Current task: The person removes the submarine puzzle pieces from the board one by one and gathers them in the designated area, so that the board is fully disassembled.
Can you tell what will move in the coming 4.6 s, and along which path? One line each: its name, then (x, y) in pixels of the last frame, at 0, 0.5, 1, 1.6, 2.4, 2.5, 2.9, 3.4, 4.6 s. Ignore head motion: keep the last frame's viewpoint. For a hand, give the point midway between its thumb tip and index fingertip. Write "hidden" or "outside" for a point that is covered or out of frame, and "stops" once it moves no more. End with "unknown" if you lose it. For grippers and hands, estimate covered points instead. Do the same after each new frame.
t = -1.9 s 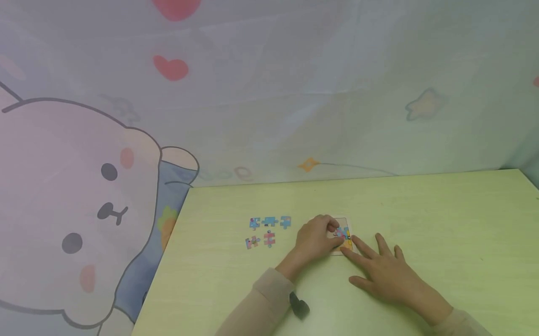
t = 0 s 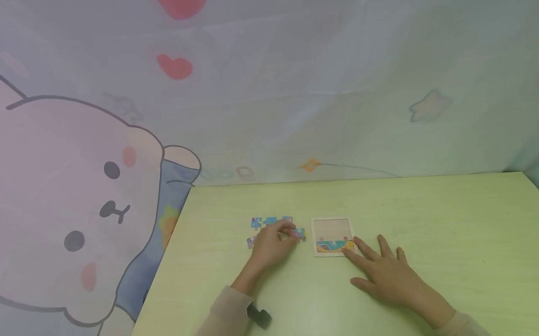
blue and pink puzzle piece with yellow corner: (299, 234) (288, 236) stops
blue and orange corner puzzle piece: (323, 246) (323, 246) (323, 246) (323, 246) (323, 246) (323, 246) (322, 245) (322, 244) (266, 249)
left hand: (294, 228) (283, 230) (280, 230) (296, 232) (319, 238) (319, 239) (318, 238) (319, 238) (266, 242)

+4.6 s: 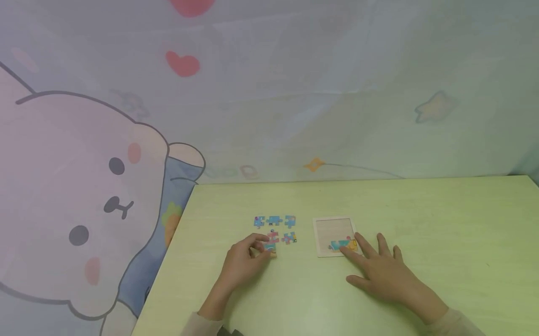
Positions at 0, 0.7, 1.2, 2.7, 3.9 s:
blue and orange corner puzzle piece: (269, 248) (254, 259) stops
left hand: (269, 241) (254, 249) (252, 248) (326, 241) (327, 242)

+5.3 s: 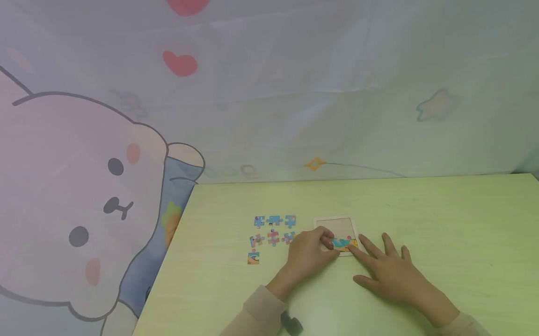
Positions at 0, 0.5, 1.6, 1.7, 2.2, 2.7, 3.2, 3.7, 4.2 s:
teal edge puzzle piece with orange strip: (339, 245) (315, 247) (272, 255) stops
left hand: (330, 240) (307, 243) (266, 251) (266, 251) (267, 250) (285, 245) (318, 239) (338, 238) (344, 240)

